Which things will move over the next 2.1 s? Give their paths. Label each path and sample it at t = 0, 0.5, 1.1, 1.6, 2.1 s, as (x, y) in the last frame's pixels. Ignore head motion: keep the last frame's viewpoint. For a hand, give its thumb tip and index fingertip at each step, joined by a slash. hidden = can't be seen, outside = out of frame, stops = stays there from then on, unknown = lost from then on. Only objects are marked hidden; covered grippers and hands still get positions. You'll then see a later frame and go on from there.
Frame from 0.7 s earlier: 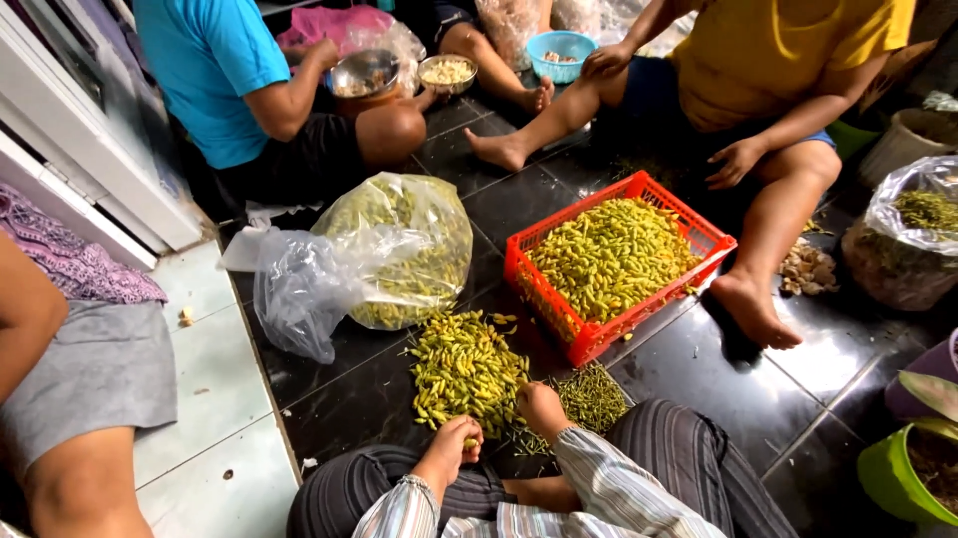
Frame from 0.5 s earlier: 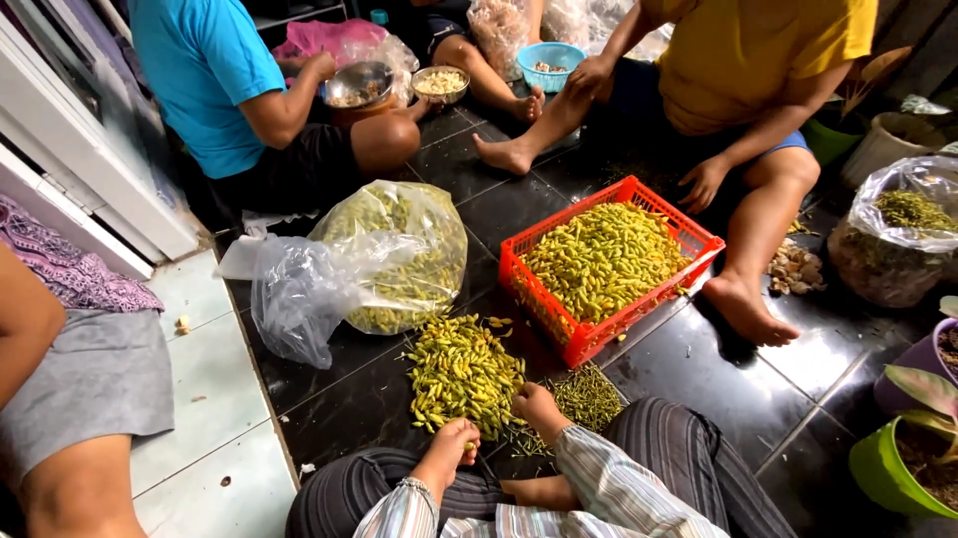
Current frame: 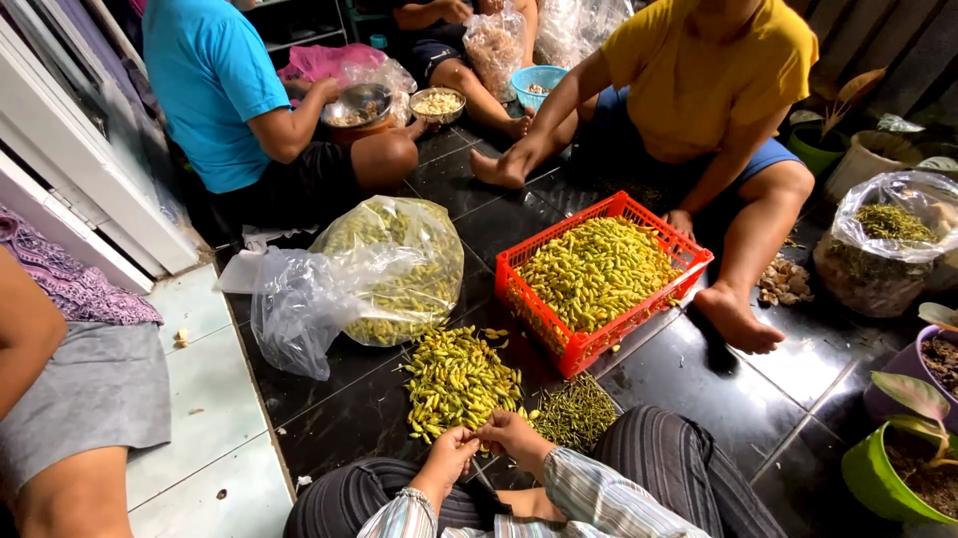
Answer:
small handful of green chili peppers: (473, 439) (473, 438) (460, 452) stops
right hand: (477, 432)/(485, 434) (479, 427)/(482, 431) (523, 418)/(513, 396) (515, 417)/(511, 409) (519, 415)/(512, 406)

